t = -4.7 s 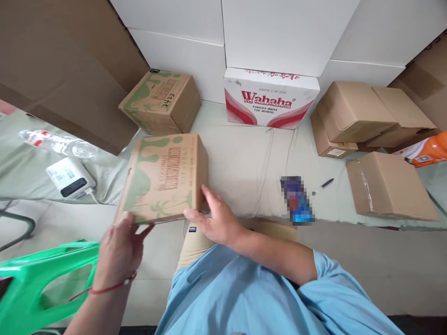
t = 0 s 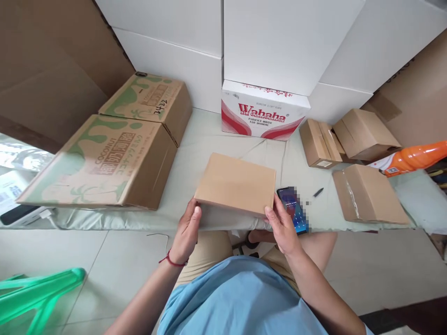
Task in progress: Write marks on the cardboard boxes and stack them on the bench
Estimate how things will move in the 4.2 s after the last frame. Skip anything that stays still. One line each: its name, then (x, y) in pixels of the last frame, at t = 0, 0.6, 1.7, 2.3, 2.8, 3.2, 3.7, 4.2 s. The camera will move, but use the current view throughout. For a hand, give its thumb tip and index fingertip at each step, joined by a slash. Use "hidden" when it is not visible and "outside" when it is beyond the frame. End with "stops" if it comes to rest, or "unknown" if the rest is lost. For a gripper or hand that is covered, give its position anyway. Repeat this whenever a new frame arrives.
flat brown box with torn corner and split seam: (236, 186) (242, 186) (228, 190) (236, 191) (249, 190) (253, 199) (215, 203) (218, 205)
left hand: (199, 206)/(207, 192) (211, 219)/(205, 195) (193, 212)/(191, 217) (204, 220)/(191, 203) (219, 234)/(210, 214) (213, 224)/(202, 215) (181, 216)/(179, 206) (172, 216)/(171, 206)
right hand: (267, 208)/(268, 189) (277, 205)/(273, 192) (261, 225)/(266, 195) (275, 214)/(269, 195) (275, 215)/(273, 206) (281, 221)/(281, 214) (268, 236)/(268, 210) (278, 223)/(263, 206)

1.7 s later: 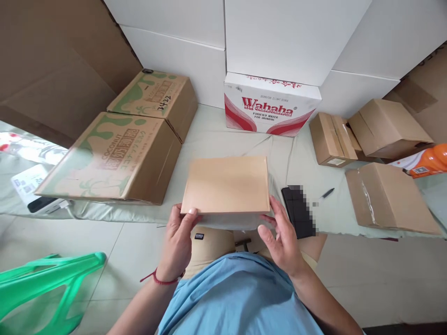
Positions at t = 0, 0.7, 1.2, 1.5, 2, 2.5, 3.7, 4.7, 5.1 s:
flat brown box with torn corner and split seam: (227, 188) (235, 190) (247, 189) (252, 199) (213, 201) (214, 205) (237, 222) (224, 212) (223, 217)
left hand: (191, 209)/(191, 214) (200, 219)/(189, 200) (216, 233)/(207, 212) (210, 223)/(200, 213) (181, 212)/(181, 202) (171, 212)/(172, 202) (192, 227)/(198, 202) (190, 218)/(169, 195) (185, 219)/(176, 193)
right hand: (260, 227)/(267, 195) (276, 215)/(272, 195) (276, 216)/(276, 206) (283, 223)/(284, 215) (267, 238)/(268, 211) (279, 225)/(263, 206) (291, 224)/(280, 207) (278, 237)/(282, 218) (281, 229)/(282, 205)

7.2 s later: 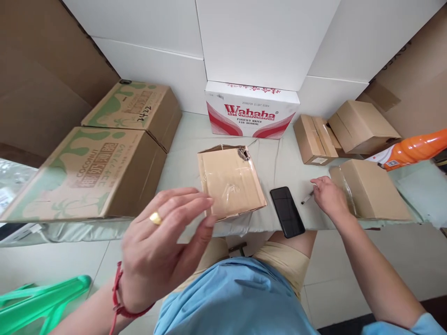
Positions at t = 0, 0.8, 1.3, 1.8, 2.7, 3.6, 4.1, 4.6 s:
flat brown box with torn corner and split seam: (230, 181) (228, 174) (226, 172) (225, 173) (225, 175) (225, 174) (226, 184) (213, 187)
pen with black grip: (309, 195) (334, 154) (263, 135) (257, 135) (256, 137) (253, 277) (352, 300) (364, 317)
left hand: (208, 214)/(214, 208) (255, 207)/(259, 185) (255, 206)/(258, 184) (255, 206)/(257, 184) (254, 206)/(255, 185) (249, 206)/(248, 184) (222, 209)/(233, 179) (204, 222)/(206, 193)
right hand: (314, 186)/(307, 182) (323, 166)/(330, 167) (246, 137)/(249, 150) (241, 136)/(246, 147) (241, 139)/(247, 151) unknown

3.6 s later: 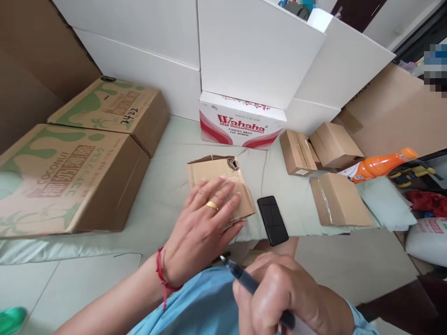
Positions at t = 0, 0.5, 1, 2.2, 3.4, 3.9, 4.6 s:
flat brown box with torn corner and split seam: (219, 186) (220, 196) (206, 200) (211, 193) (235, 158) (238, 164) (223, 162)
pen with black grip: (255, 288) (330, 299) (339, 312) (297, 203) stops
black smartphone: (272, 221) (272, 221) (272, 221) (271, 218) (273, 217) (283, 194) (260, 184)
left hand: (241, 218)/(241, 197) (213, 222)/(228, 193) (194, 235)/(201, 206) (201, 231)/(149, 167) (232, 187)/(238, 157) (235, 192)/(250, 180) (227, 192)/(237, 188)

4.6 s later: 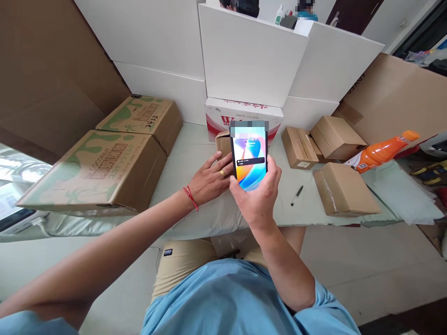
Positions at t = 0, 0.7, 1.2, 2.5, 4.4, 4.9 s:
flat brown box with torn corner and split seam: (225, 152) (224, 160) hidden (181, 134) (183, 127) (183, 127)
black smartphone: (249, 156) (279, 187) (279, 200) (278, 202) stops
left hand: (230, 179)/(239, 176) (211, 189)/(225, 177) unknown
right hand: (236, 177)/(266, 155) (272, 198)/(288, 185) (273, 210)/(289, 199) (273, 212)/(288, 201) unknown

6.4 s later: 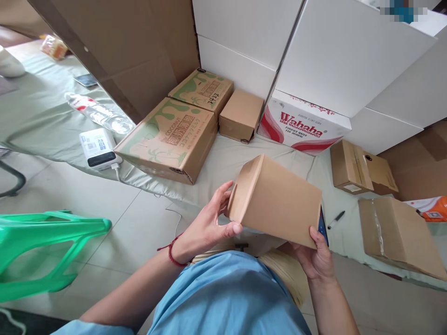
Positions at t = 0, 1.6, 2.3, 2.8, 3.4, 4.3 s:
brown box with black-ringed corner hole: (276, 200) (275, 203) (240, 209) (278, 203) (269, 197) (295, 189)
left hand: (240, 226)/(236, 182) (247, 212)/(242, 191) (223, 188)/(226, 192) (240, 194)/(240, 198) (230, 194)/(232, 176) (254, 205)/(252, 191)
right hand: (308, 224)/(303, 211) (293, 249)/(314, 212) (281, 254)/(292, 229) (312, 235)/(330, 202) (305, 213)/(293, 207) (305, 232)/(339, 210)

